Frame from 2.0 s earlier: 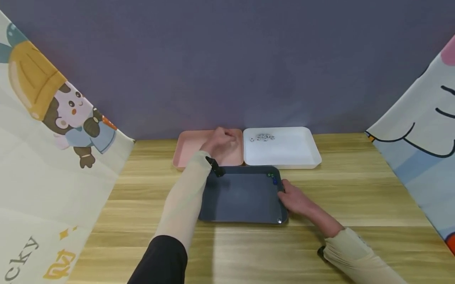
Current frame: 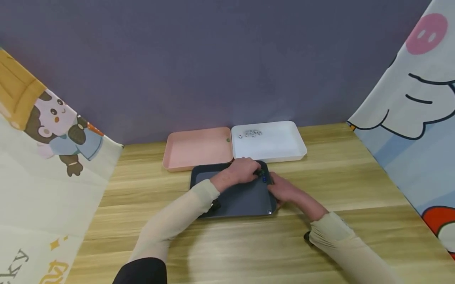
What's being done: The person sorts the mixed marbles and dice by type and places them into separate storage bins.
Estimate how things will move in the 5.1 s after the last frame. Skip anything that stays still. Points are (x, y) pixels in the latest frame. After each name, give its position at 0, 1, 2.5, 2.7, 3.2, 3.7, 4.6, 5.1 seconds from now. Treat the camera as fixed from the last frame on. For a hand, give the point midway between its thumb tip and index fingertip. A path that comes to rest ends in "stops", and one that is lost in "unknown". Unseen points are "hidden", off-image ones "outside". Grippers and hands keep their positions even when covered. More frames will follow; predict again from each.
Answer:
green glass marble: (257, 173) (248, 171) (221, 181) (219, 180) (217, 165) (218, 142) hidden hidden
left hand: (261, 177) (252, 172) (224, 179) (223, 179) (222, 164) (222, 140) (224, 128) (228, 133)

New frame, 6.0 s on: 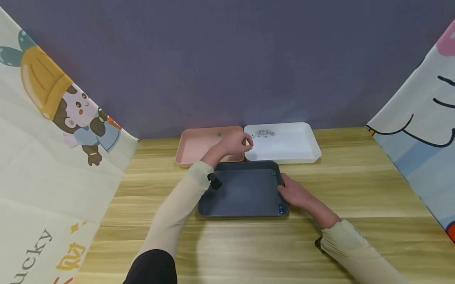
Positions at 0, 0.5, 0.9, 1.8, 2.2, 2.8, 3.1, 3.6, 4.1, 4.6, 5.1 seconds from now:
green glass marble: (274, 174) (274, 174) (274, 174) (269, 165) (267, 161) (255, 160) (250, 170) (248, 180) (241, 175) (237, 150) (238, 127)
left hand: (255, 147) (275, 172) (277, 176) (274, 177) (271, 163) (258, 164) (255, 174) (252, 185) (244, 179) (242, 153) (241, 127)

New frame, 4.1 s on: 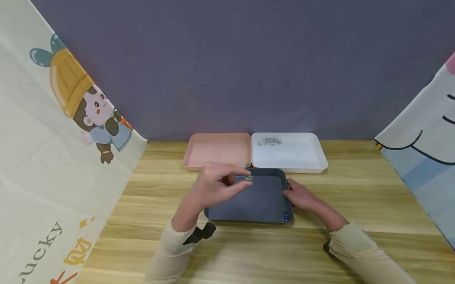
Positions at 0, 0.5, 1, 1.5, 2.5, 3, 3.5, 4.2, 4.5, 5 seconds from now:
green glass marble: (249, 177) (245, 155) (246, 133) hidden hidden hidden hidden hidden hidden hidden
left hand: (252, 182) (250, 158) (249, 133) (247, 135) (240, 145) (247, 145) (270, 162) (288, 212) (287, 214) (286, 220)

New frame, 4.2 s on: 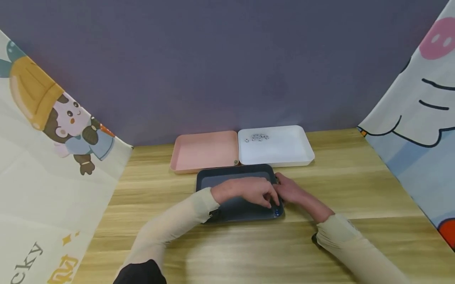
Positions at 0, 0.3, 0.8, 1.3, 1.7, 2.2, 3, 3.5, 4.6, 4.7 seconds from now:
blue glass marble: (276, 210) (276, 210) (274, 210) (269, 202) (260, 188) (246, 173) (230, 174) (224, 177) (222, 125) (224, 123)
left hand: (278, 209) (277, 210) (277, 216) (272, 206) (264, 190) (252, 177) (237, 178) (231, 180) (228, 125) (228, 124)

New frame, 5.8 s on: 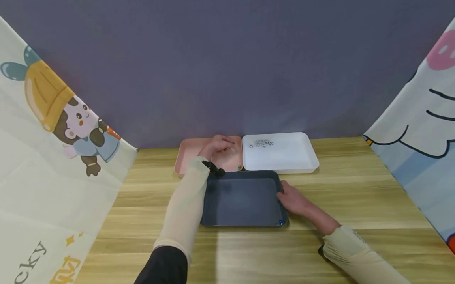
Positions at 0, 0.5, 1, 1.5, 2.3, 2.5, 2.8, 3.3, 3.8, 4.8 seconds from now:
pale blue glass marble: hidden hidden hidden hidden (281, 220) (281, 220) (278, 219) (275, 219) (270, 213) (243, 176)
left hand: (236, 145) (239, 150) (237, 151) (254, 155) (279, 214) (282, 223) (281, 225) (276, 223) (272, 214) (248, 182)

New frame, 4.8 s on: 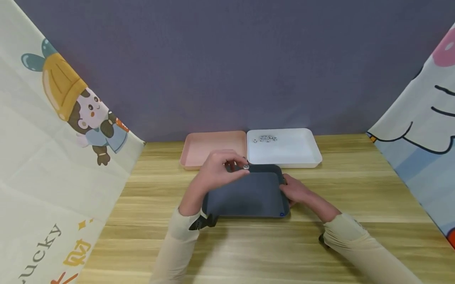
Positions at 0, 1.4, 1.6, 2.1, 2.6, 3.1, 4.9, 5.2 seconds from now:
pale blue glass marble: (246, 166) (236, 144) (235, 133) (239, 121) (237, 125) hidden (244, 155) (244, 155)
left hand: (251, 172) (239, 146) (238, 133) (243, 121) (241, 125) (240, 134) (286, 203) (285, 214)

